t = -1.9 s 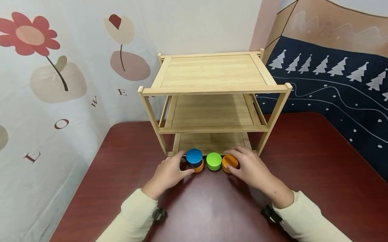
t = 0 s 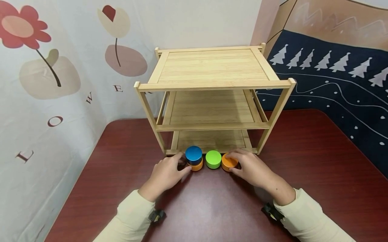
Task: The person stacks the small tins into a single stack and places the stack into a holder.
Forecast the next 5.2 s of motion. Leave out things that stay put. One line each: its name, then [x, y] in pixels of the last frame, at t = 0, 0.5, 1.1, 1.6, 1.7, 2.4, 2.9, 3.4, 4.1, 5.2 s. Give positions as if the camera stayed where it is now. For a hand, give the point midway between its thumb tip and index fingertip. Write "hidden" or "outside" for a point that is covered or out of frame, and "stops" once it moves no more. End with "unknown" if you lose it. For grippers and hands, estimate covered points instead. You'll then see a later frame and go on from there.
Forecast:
orange tin: [229, 162] [229, 162] [229, 162] [229, 163] [228, 163] [224, 166] [219, 161] [216, 157] [209, 152] [198, 148]
right hand: [223, 164] [223, 164] [222, 164] [222, 165] [222, 165] [217, 169] [212, 164] [209, 160] [202, 156] [191, 152]

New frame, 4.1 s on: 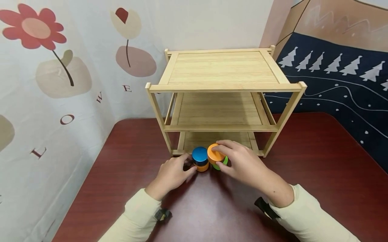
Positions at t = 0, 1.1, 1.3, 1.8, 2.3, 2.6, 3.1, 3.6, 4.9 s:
orange tin: [216, 153] [206, 149] [204, 149] [201, 149] stops
right hand: [209, 157] [199, 153] [197, 152] [194, 152] [193, 152] [193, 152] [196, 152] [204, 151] [212, 152]

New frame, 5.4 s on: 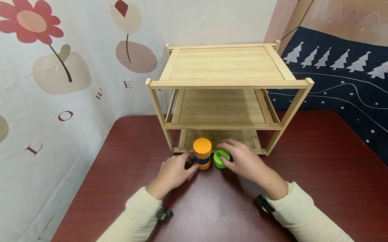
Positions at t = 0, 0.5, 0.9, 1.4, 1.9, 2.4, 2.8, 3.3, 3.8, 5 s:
right hand: [213, 152] [213, 155] [212, 158] [212, 159] [213, 161] [213, 162] [213, 162] [214, 163] [215, 163] [213, 160]

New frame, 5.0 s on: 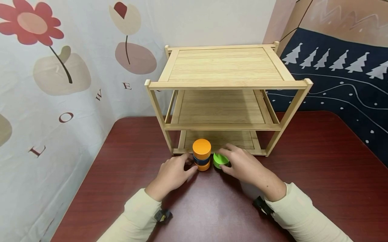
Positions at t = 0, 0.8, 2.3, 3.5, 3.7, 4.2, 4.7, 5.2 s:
green tin: [221, 160] [221, 158] [222, 155] [222, 152] stops
right hand: [213, 161] [213, 159] [213, 155] [214, 154] stops

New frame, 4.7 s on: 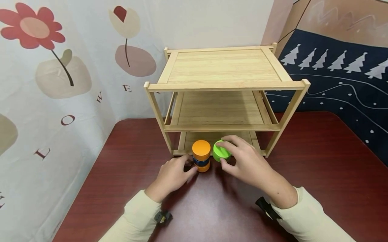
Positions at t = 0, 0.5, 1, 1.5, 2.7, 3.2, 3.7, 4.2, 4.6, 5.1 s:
green tin: [222, 151] [221, 150] [219, 147] [215, 145] [206, 143] [202, 143] stops
right hand: [213, 153] [212, 152] [211, 149] [205, 147] [196, 146] [193, 146] [192, 146] [194, 145] [204, 147] [220, 151]

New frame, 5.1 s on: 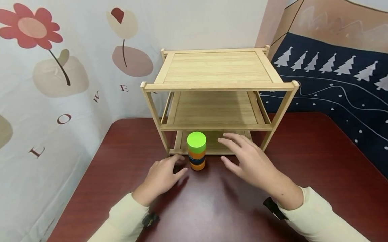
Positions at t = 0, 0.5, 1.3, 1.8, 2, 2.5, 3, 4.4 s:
left hand: [181, 165] [175, 164] [178, 159] [183, 158] [184, 159] [185, 158] [185, 159] [190, 149]
right hand: [215, 149] [220, 153] [211, 158] [202, 159] [199, 159] [194, 160] [190, 161] [189, 162]

